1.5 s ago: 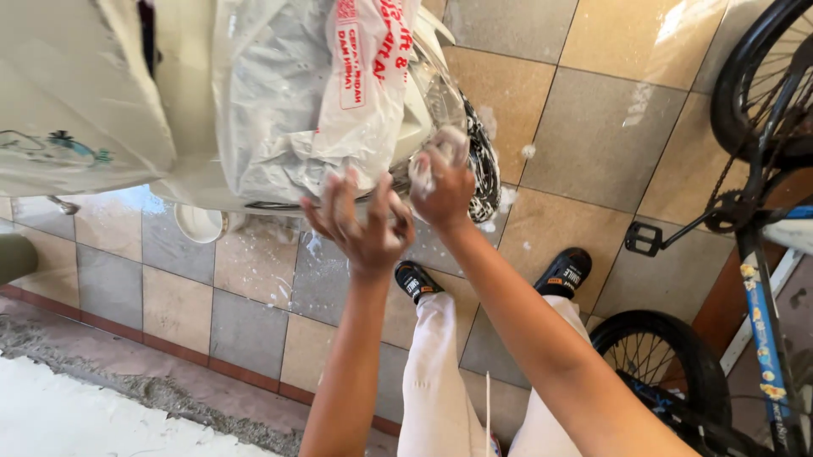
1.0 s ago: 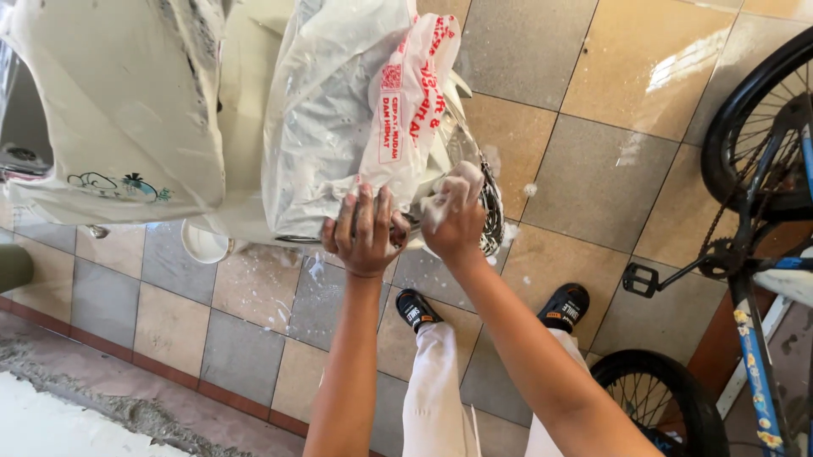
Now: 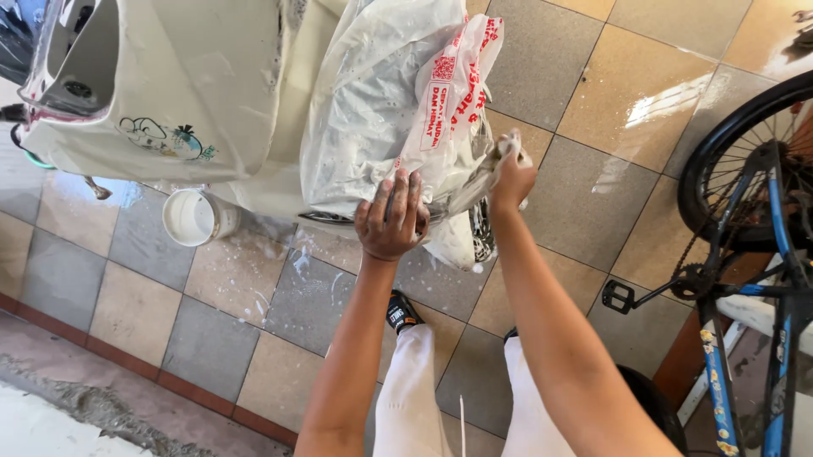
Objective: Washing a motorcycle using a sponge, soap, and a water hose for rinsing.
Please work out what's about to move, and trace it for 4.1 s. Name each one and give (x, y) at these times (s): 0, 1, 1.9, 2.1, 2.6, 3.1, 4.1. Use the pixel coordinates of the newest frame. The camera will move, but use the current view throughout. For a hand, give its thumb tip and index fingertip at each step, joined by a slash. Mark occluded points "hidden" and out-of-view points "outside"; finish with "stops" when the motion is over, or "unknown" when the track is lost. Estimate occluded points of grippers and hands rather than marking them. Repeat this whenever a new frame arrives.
yellow-green sponge: (507, 150) (467, 288) (329, 375) (260, 388) (133, 403) (67, 327) (27, 256)
left hand: (417, 199)/(415, 171) (255, 389)/(241, 336) outside outside outside outside outside
right hand: (510, 143)/(501, 141) (465, 317)/(470, 282) (283, 438)/(290, 403) outside/(217, 420) outside/(82, 430) outside/(0, 334) outside

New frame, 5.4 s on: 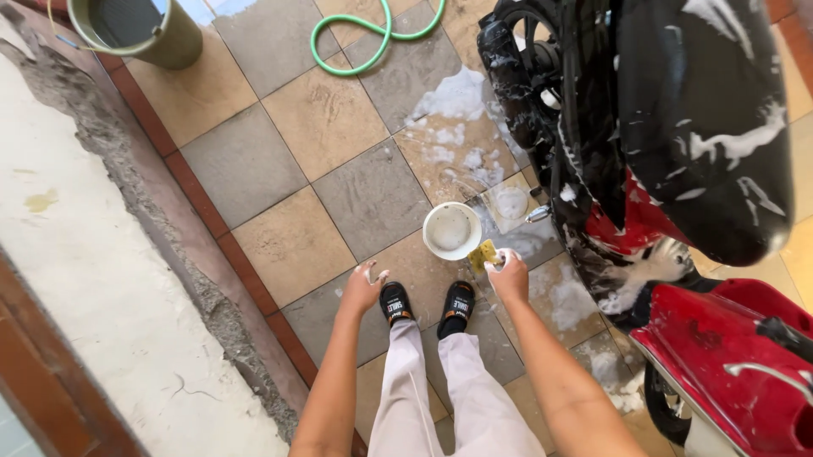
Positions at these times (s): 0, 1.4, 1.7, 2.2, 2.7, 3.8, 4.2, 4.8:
yellow-green sponge: (484, 255) (450, 228) (450, 228) (450, 228) (450, 228) hidden hidden hidden
left hand: (387, 272)/(372, 260) (419, 261)/(405, 248) (416, 265)/(402, 249) (389, 276)/(368, 254) (283, 319)/(253, 295) (176, 172)/(130, 143) (109, 29)/(53, 4) outside
right hand: (486, 261)/(497, 252) (457, 241)/(462, 224) (468, 249)/(478, 231) (465, 258)/(474, 231) (426, 274)/(434, 234) (355, 91)/(363, 28) outside outside

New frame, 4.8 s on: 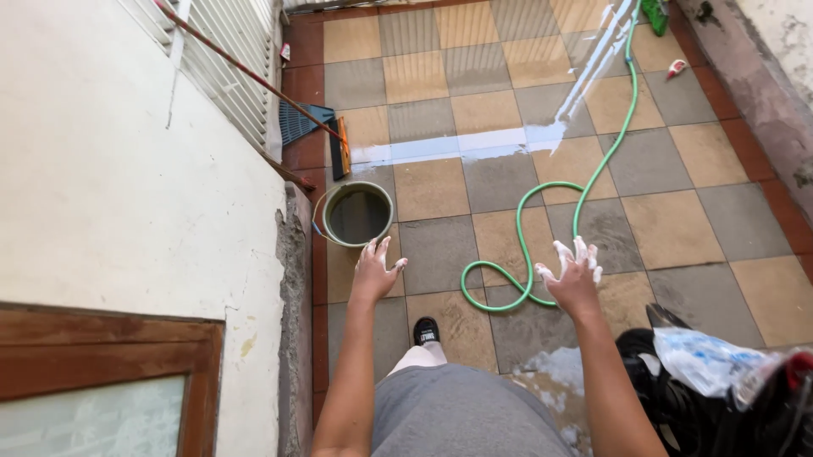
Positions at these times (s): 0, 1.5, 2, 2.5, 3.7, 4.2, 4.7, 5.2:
left hand: (406, 263)/(386, 237) (451, 37)/(439, 22) outside outside outside outside outside outside
right hand: (537, 269)/(557, 243) (532, 35)/(548, 22) outside outside outside outside outside outside

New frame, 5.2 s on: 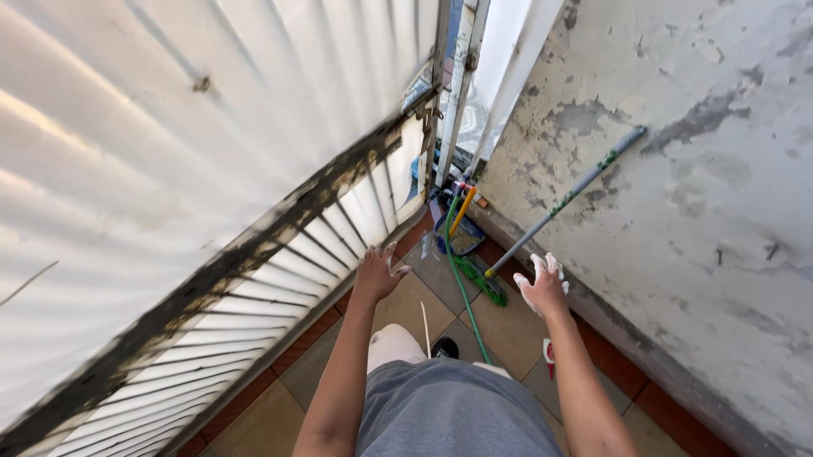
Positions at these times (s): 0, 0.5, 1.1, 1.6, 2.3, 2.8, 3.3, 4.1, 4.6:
left hand: (410, 271)/(393, 243) (424, 214)/(413, 190) (436, 184)/(434, 166) (440, 186)/(439, 171) (454, 185)/(456, 171) (458, 192)/(469, 175) (463, 199)/(472, 186) (453, 201)/(461, 202) (448, 203)/(454, 200)
right hand: (516, 276)/(534, 254) (491, 214)/(506, 198) (469, 186)/(472, 190) (497, 200)/(498, 205) (487, 198)/(494, 194) (494, 198)/(507, 191) (490, 212)/(502, 207) (487, 222)/(496, 218) (490, 228)/(498, 224)

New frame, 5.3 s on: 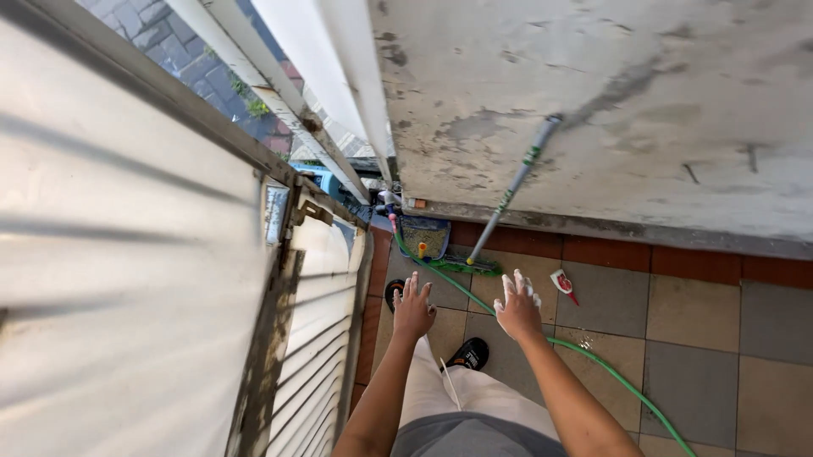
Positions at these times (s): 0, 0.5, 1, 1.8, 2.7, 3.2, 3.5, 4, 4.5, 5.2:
green water hose: (597, 359) (597, 359) (597, 359) (597, 359) (597, 359) (597, 359) (597, 359) (597, 359) (597, 359) (676, 435)
left hand: (433, 308)/(428, 282) (554, 342)/(564, 311) (631, 408)/(664, 388) outside outside outside outside outside outside outside
right hand: (496, 302)/(506, 276) (627, 382)/(655, 359) outside outside outside outside outside outside outside outside

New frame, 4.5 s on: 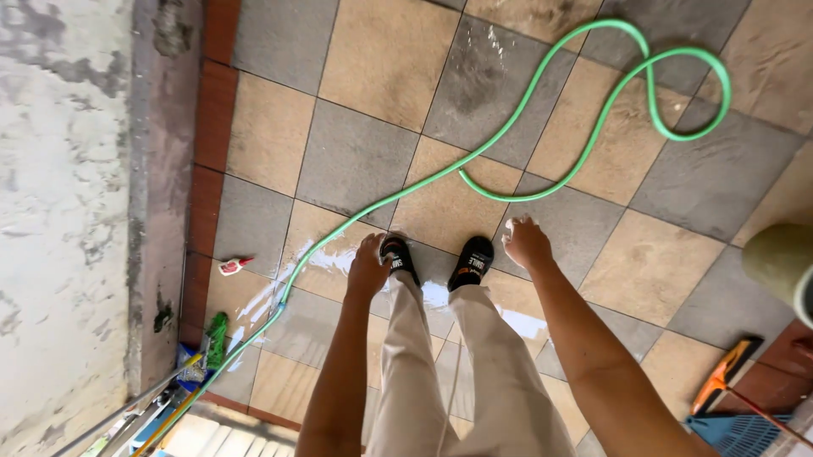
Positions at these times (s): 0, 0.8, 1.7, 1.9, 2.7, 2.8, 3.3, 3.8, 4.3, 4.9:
green water hose: (460, 165) (389, 194) (486, 137) (492, 165) (450, 290) (445, 303) (420, 299) (488, 356) (744, 320) outside
left hand: (391, 256)/(381, 233) (413, 217)/(410, 203) (422, 197)/(412, 169) (418, 220)/(387, 179) (343, 299)/(304, 250) (344, 296)/(322, 254) (386, 305)/(379, 321) (470, 381)/(402, 364) (773, 366)/(661, 346) outside
right hand: (506, 235)/(510, 224) (471, 186)/(474, 188) (463, 262)/(471, 259) (445, 293)/(454, 278) (375, 343)/(381, 329) (376, 328)/(374, 338) (553, 272)/(451, 292) (742, 296)/(700, 286) outside outside

